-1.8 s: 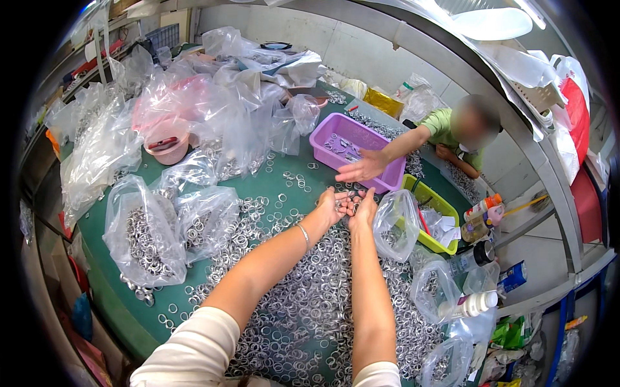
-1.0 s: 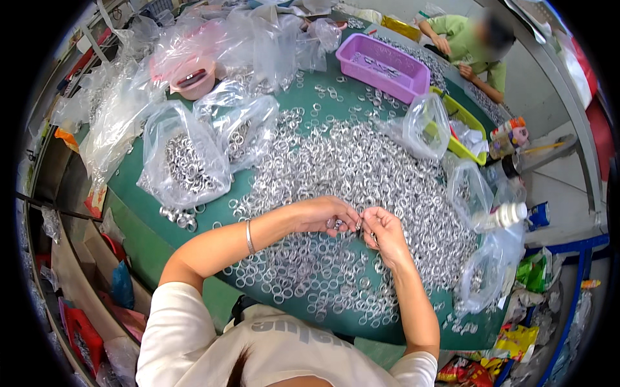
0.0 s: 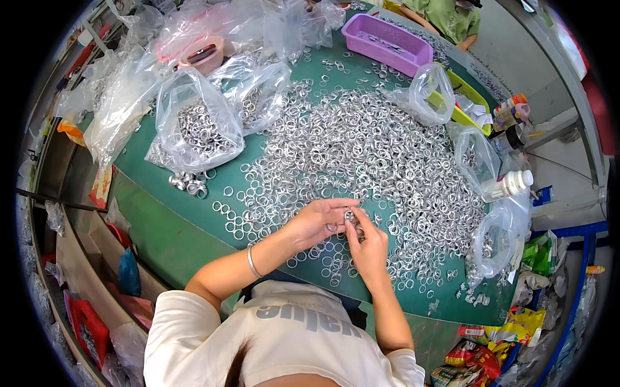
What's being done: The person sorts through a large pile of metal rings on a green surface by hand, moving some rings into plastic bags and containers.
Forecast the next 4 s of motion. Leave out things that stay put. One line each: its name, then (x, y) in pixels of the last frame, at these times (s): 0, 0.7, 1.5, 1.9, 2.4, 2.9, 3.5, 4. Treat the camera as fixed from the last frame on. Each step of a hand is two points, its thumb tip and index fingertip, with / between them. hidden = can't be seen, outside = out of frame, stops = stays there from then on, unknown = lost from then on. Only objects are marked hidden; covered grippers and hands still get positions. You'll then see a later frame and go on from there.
handful of metal rings: (356, 228) (357, 231) (354, 236) (353, 240) (348, 239) (346, 245) (348, 252) (354, 254)
left hand: (346, 213)/(357, 204) (343, 221)/(349, 219) (341, 228)/(346, 226) (334, 233)/(339, 226) (334, 236)/(339, 229) (331, 237)/(338, 228) (330, 242)/(337, 230) (335, 248)/(345, 242)
right hand: (348, 223)/(354, 207) (341, 231)/(354, 220) (340, 233)/(348, 220) (342, 239)/(344, 232) (349, 233)/(344, 233) (344, 239)/(337, 232) (337, 247)/(341, 234) (339, 253)/(343, 253)

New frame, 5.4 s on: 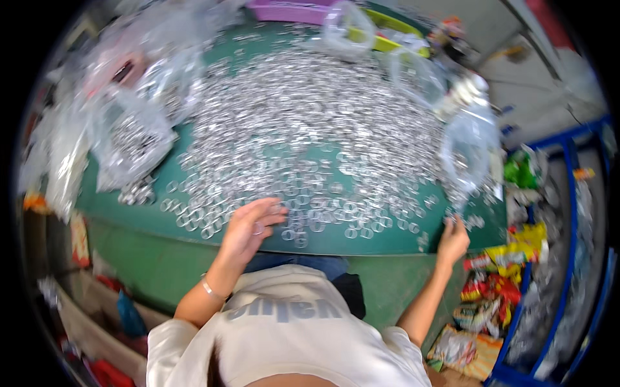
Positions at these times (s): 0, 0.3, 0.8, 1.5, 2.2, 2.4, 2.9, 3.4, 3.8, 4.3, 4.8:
handful of metal rings: (450, 223) (374, 219) (336, 203) (270, 166) (298, 155) (293, 160) (287, 161) (272, 172) (271, 178) (269, 187) (267, 196)
small bunch of metal rings: (259, 228) (255, 227) hidden hidden hidden hidden hidden hidden hidden (220, 204) (210, 216)
left hand: (267, 202)/(278, 200) (243, 199)/(268, 201) (233, 212)/(234, 201) (240, 177)/(238, 171) (244, 178)/(242, 168) (250, 179)/(248, 168) (237, 194)/(233, 182) (239, 196)/(234, 180) (206, 195)/(213, 200) (233, 200)/(232, 201) (224, 204)/(222, 204)
right hand: (451, 218)/(454, 215) (382, 193)/(369, 185) (320, 198)/(314, 195) (261, 168)/(265, 164) (294, 143)/(289, 142) (279, 145)/(279, 152) (289, 137)/(278, 145) (260, 172)/(260, 164) (260, 197)/(251, 188) (258, 189)/(251, 179) (250, 199)/(253, 199)

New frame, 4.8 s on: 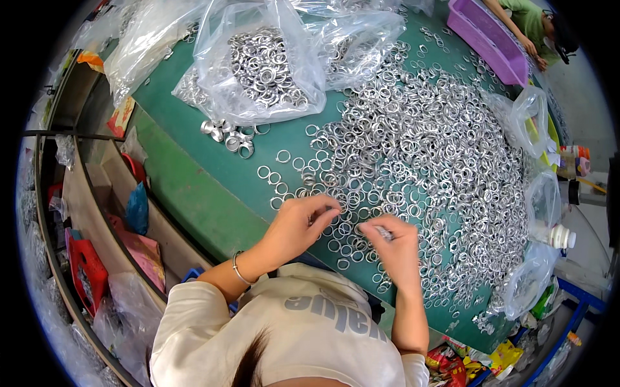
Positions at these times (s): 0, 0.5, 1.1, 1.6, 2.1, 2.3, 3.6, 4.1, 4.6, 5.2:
handful of metal rings: (385, 233) (400, 233) (373, 210) (392, 212) (385, 205) (406, 203) (374, 203) (475, 180) (536, 198) hidden
small bunch of metal rings: (315, 217) (313, 225) (295, 230) (279, 209) (278, 197) hidden hidden hidden hidden hidden
left hand: (339, 216)/(335, 212) (319, 232)/(319, 220) (302, 205)/(294, 228) (294, 200)/(306, 194) (297, 188)/(299, 173) (318, 183)/(319, 167) (388, 182)/(396, 190) (487, 169)/(488, 177) (550, 192)/(542, 181) (438, 203)/(459, 197)
right hand: (367, 225)/(368, 225) (388, 235)/(391, 233) (345, 202)/(351, 183) (377, 210)/(379, 198) (389, 193)/(380, 191) (411, 179)/(402, 181) (413, 243)/(416, 235) (436, 256)/(439, 249) (447, 261)/(451, 256) (455, 231)/(470, 215)

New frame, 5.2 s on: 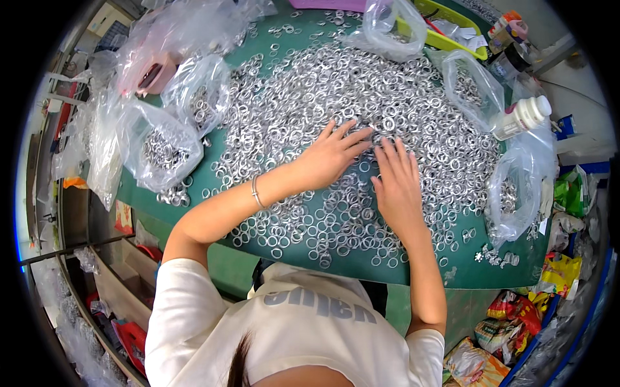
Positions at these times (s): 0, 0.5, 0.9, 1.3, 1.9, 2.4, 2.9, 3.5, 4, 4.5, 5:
left hand: (348, 162)/(366, 144) (307, 215)/(311, 204) (302, 208)/(306, 196) (215, 372)/(236, 375) outside (284, 217)/(285, 203) (317, 208)/(323, 183) (303, 204)/(307, 178) (308, 192)/(319, 177) (308, 187)/(316, 166) (307, 203)/(315, 179)
right hand: (377, 178)/(380, 154) (380, 217)/(382, 212) (343, 210)/(345, 203) (328, 239)/(327, 222) (341, 222)/(340, 214) (336, 199)/(336, 191) (353, 200)/(355, 192) (346, 194)/(348, 182) (344, 185)/(341, 170) (337, 194)/(333, 179) (347, 191)/(348, 180)

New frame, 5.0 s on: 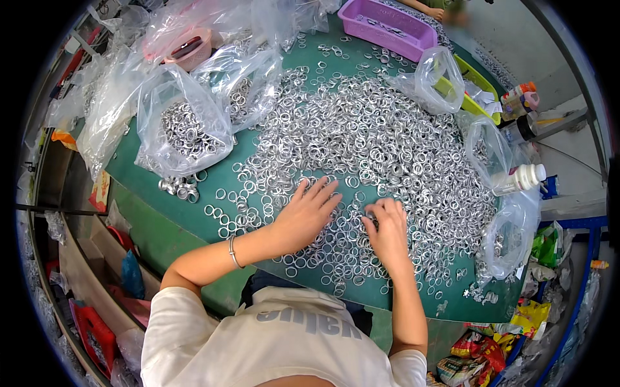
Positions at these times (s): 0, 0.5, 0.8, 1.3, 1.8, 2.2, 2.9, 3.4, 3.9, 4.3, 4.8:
left hand: (326, 225)/(340, 203) (355, 237)/(363, 203) (355, 243)/(366, 209) (346, 258)/(361, 225) (347, 238)/(364, 211) (343, 231)/(356, 203) (328, 226)/(336, 200) (322, 270)/(333, 242) (319, 263)/(328, 241) stops
right hand: (368, 220)/(371, 210) (400, 214)/(388, 212) (366, 232)/(374, 218) (370, 246)/(374, 231) (367, 244)/(366, 239) (366, 237)/(366, 232) (397, 235)/(398, 227) (361, 238)/(365, 221) (366, 334)/(371, 338) (366, 331)/(369, 334) (369, 323)/(373, 327)

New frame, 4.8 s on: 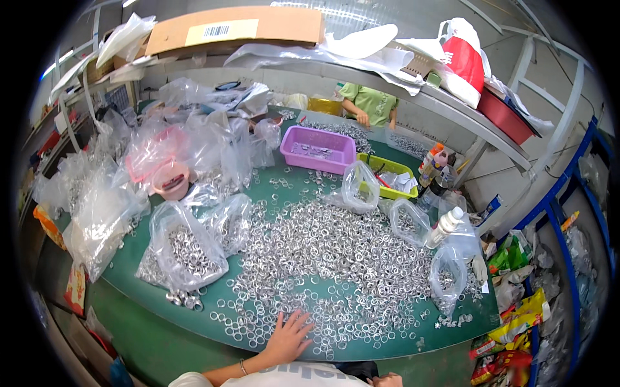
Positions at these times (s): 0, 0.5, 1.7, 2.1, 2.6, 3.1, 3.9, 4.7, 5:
left hand: (310, 343)/(312, 325) (264, 376)/(267, 366) outside/(259, 379) outside/(262, 380) outside/(294, 370) (302, 341)/(310, 330) (299, 333)/(305, 312) (305, 343)/(314, 330) (298, 338)/(302, 322)
right hand: (367, 382)/(373, 384) (366, 383)/outside (355, 381)/(354, 379) outside/(358, 386) outside outside (306, 329)/(311, 308) (322, 320)/(318, 309) (321, 307)/(315, 300)

